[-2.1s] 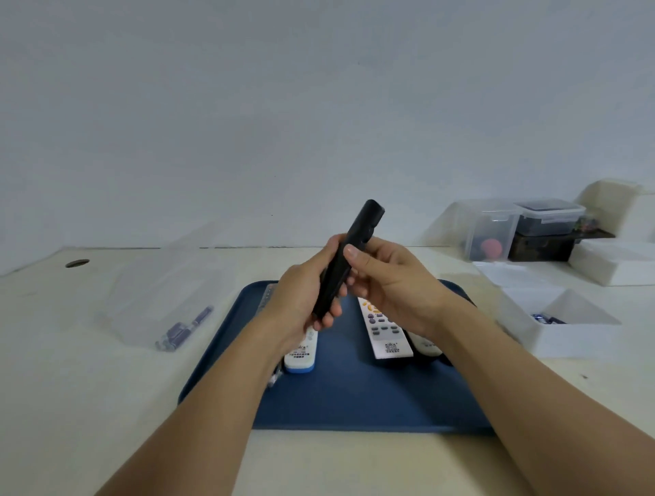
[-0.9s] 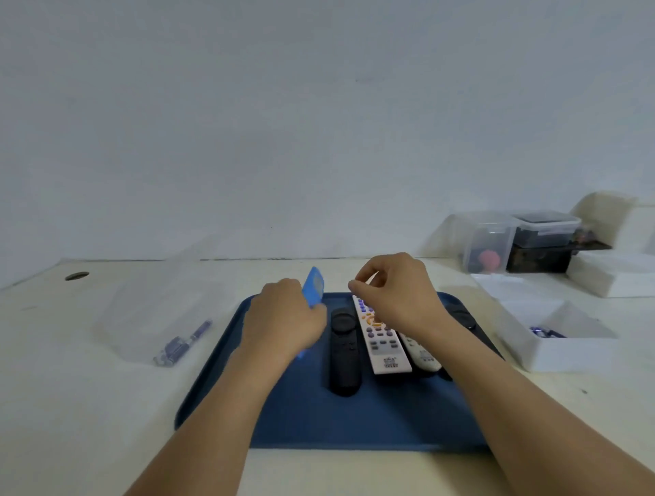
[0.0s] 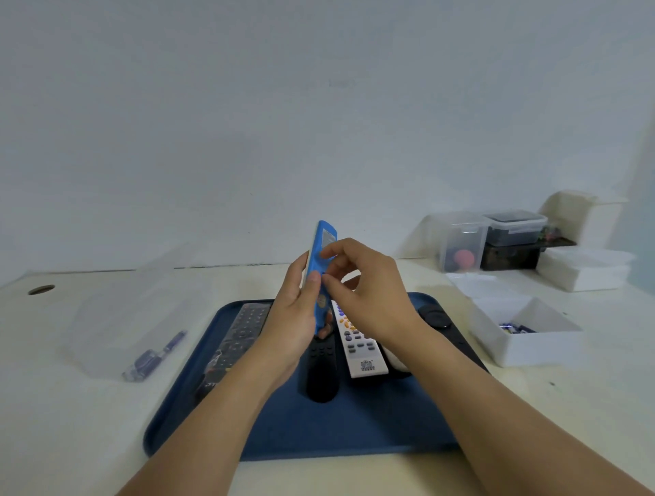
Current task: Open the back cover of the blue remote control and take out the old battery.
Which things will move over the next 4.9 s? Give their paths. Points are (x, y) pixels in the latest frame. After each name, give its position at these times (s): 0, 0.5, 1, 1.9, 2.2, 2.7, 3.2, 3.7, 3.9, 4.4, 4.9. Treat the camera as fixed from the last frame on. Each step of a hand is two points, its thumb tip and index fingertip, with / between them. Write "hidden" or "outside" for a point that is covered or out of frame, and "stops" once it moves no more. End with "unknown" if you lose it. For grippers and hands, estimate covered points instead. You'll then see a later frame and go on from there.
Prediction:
blue and white remote control: (320, 272) (316, 283) (314, 278) (305, 282) (313, 283) (307, 283) (331, 283) (294, 272) (299, 280) (317, 282) (317, 284)
blue battery cover: (322, 298) (351, 283) (384, 340) stops
old blue battery: hidden (312, 300) (313, 298) hidden hidden hidden (318, 303) (284, 239) (300, 250) (329, 256) (332, 259)
left hand: (318, 267)/(328, 243) (318, 275)/(330, 267) (307, 267)/(333, 269) (309, 272)/(315, 253) (310, 275)/(322, 258) (306, 277)/(318, 263) (323, 277)/(331, 283) (304, 259)/(315, 256) (309, 269)/(315, 275) (327, 268)/(334, 284) (331, 270)/(331, 295)
right hand: (327, 275)/(320, 258) (357, 270)/(356, 260) (360, 272)/(367, 263) (321, 288)/(319, 285) (328, 289)/(318, 285) (318, 280)/(328, 264) (383, 234)/(369, 254) (301, 305)/(307, 324) (324, 282)/(334, 287) (338, 261)/(341, 263) (343, 259)/(338, 261)

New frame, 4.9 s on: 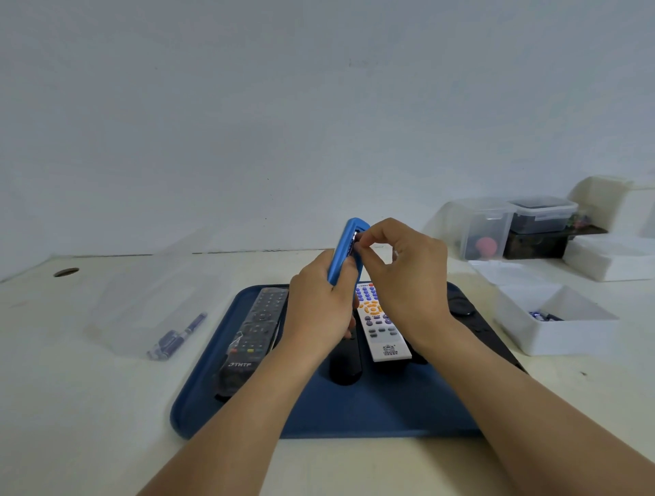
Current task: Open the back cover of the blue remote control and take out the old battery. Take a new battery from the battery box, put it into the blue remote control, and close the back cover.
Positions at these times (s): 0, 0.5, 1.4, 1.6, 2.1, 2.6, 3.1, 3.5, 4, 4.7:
blue and white remote control: (343, 264) (344, 265) (347, 269) (348, 270) (369, 258) (422, 275) (342, 243) (54, 281) (79, 320) (96, 309)
clear plastic battery box: (159, 303) (159, 303) (159, 303) (159, 303) (159, 303) (159, 303) (159, 303) (159, 303) (159, 303) (183, 292)
old blue battery: (354, 241) (356, 242) hidden hidden (381, 241) (541, 285) hidden hidden hidden hidden
left hand: (354, 252)/(353, 278) (353, 257)/(357, 274) (359, 264)/(355, 282) (359, 260)/(363, 279) (377, 247)/(385, 262) (427, 255)/(431, 271) (365, 237)/(361, 250) (103, 290)/(83, 279) (113, 293)/(103, 308) (124, 286)/(122, 292)
right hand: (366, 242)/(361, 244) (361, 243)/(360, 244) (376, 246)/(360, 242) (371, 238)/(361, 234) (387, 232)/(386, 241) (532, 257)/(540, 267) (399, 232)/(398, 242) (213, 293)/(198, 298) (183, 313)/(194, 326) (188, 314)/(189, 311)

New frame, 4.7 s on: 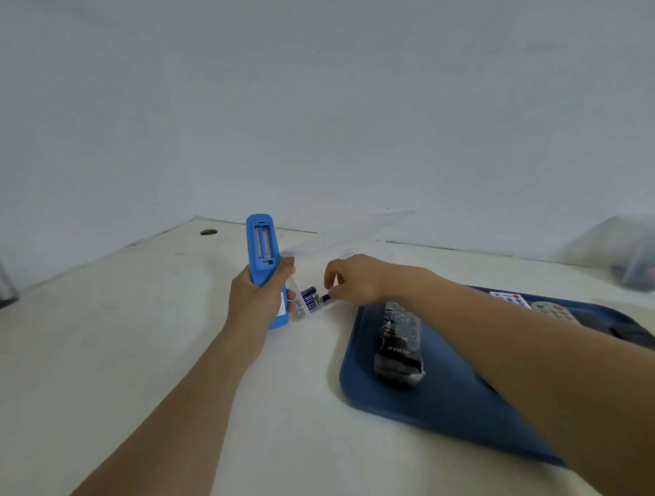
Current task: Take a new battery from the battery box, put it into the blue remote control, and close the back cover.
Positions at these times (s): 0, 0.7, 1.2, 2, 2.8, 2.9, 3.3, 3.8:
blue and white remote control: (266, 270) (266, 270) (266, 274) (456, 245) (497, 268) (498, 269) (499, 268) (506, 277)
clear plastic battery box: (330, 268) (331, 268) (322, 270) (304, 271) stops
new blue battery: hidden (313, 293) (325, 265) (502, 267) (584, 260) (581, 264) (585, 263) (563, 254)
new blue battery: hidden hidden hidden (490, 243) (532, 303) (532, 306) (528, 306) (520, 322)
left hand: (290, 253)/(285, 259) (288, 254)/(281, 256) (285, 250)/(279, 266) (503, 243)/(485, 231) (542, 278)/(525, 258) (543, 277)/(526, 259) (549, 279)/(528, 257) (546, 296)/(527, 276)
right hand: (332, 289)/(328, 286) (310, 295)/(311, 291) (333, 268)/(330, 270) (506, 267)/(495, 253) (598, 243)/(587, 246) (596, 243)/(584, 247) (589, 246)/(569, 251) (566, 249)/(588, 240)

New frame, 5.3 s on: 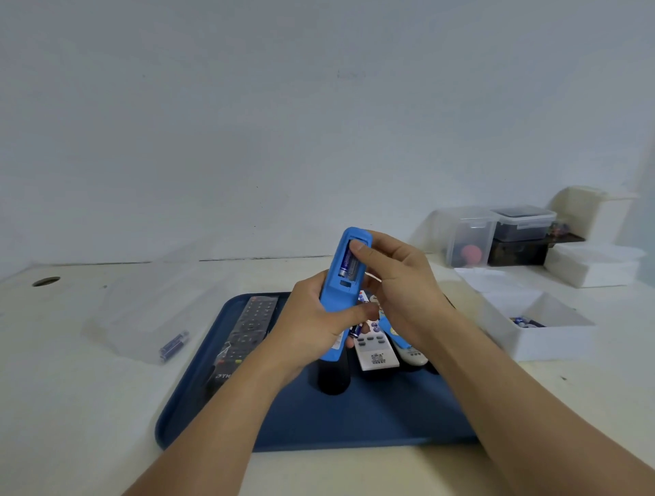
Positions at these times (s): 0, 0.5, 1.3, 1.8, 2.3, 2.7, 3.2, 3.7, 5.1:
blue and white remote control: (341, 291) (340, 293) (315, 285) (321, 284) (333, 286) (334, 292) (327, 301) (330, 299) (328, 288)
blue battery cover: (394, 333) (394, 333) (394, 333) (394, 333) (394, 333) (394, 333) (399, 332) (366, 255) (336, 256)
new blue battery: (347, 262) (345, 264) (309, 249) (317, 245) (334, 246) (336, 254) (331, 262) (333, 259) hidden
new blue battery: (356, 330) (356, 331) (351, 255) (324, 250) (342, 247) (344, 255) (339, 265) (341, 261) hidden
left hand: (379, 307)/(370, 284) (378, 304)/(369, 280) (321, 253)/(335, 269) (319, 257)/(338, 269) (334, 257)/(348, 266) (342, 266)/(349, 277) (333, 275)/(341, 279) (333, 269)/(347, 274) (352, 268)/(345, 259)
right hand: (352, 245)/(346, 239) (352, 243)/(352, 233) (351, 255)/(358, 250) (328, 274)/(325, 265) (338, 263)/(349, 237) (351, 248)/(349, 253) (381, 331)/(380, 314) (373, 249)/(367, 248) (343, 262)/(342, 282)

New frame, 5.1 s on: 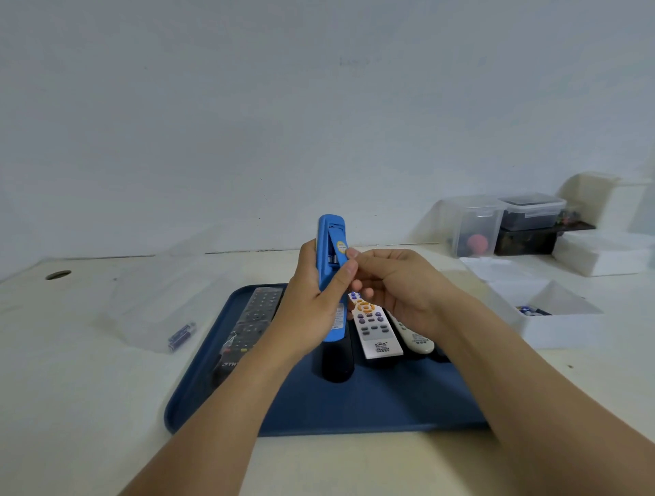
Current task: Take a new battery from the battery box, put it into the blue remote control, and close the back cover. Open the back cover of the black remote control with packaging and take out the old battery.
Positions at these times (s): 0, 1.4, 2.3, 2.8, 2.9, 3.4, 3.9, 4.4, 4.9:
blue and white remote control: (332, 277) (297, 323) (304, 359) stops
black remote control in plastic wrap: (247, 330) (246, 347) (318, 268) (330, 276) (333, 277) (338, 279) (321, 272) (319, 262) (308, 263)
black battery cover: hidden hidden (327, 299) (334, 308) (337, 309) (344, 311) (370, 294) (406, 323) (406, 323)
left hand: (355, 258)/(348, 249) (264, 331)/(246, 317) (308, 252)/(329, 250) (321, 257)/(343, 251) (322, 259)/(345, 256) (323, 260)/(344, 255) (305, 248)/(332, 264) (307, 241)/(341, 255) (323, 283)/(326, 254)
right hand: (346, 252)/(345, 271) (301, 354)/(304, 328) (334, 271)/(348, 264) (330, 277)/(327, 270) (331, 278)/(327, 271) (335, 277)/(331, 272) (364, 275)/(375, 272) (346, 269)/(347, 254) (337, 274)/(322, 268)

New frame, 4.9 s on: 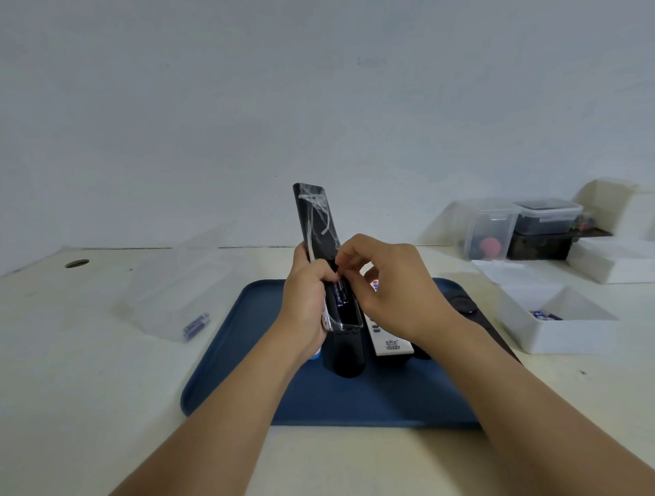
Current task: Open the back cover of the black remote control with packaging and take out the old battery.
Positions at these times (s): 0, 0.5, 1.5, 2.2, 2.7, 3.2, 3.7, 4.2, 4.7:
black remote control in plastic wrap: (324, 259) (332, 266) (321, 261) (332, 241) (341, 307) (347, 312) (349, 319) (362, 324) (365, 330)
old dark blue battery: (337, 294) (334, 291) (329, 285) (377, 240) (356, 251) (360, 253) (367, 260) (375, 266) (563, 308)
left hand: (336, 280)/(340, 251) (344, 299)/(347, 259) (330, 267)/(336, 254) (305, 223)/(315, 221) (357, 266)/(361, 270) (358, 265)/(367, 261) (356, 272)/(367, 271) (372, 274)/(377, 279) (374, 279)/(385, 287)
right hand: (350, 271)/(337, 264) (352, 279)/(336, 271) (337, 266)/(340, 256) (386, 226)/(394, 241) (382, 227)/(389, 220) (366, 250)/(369, 241) (367, 253)/(357, 247) (382, 248)/(381, 242) (557, 269)/(551, 269)

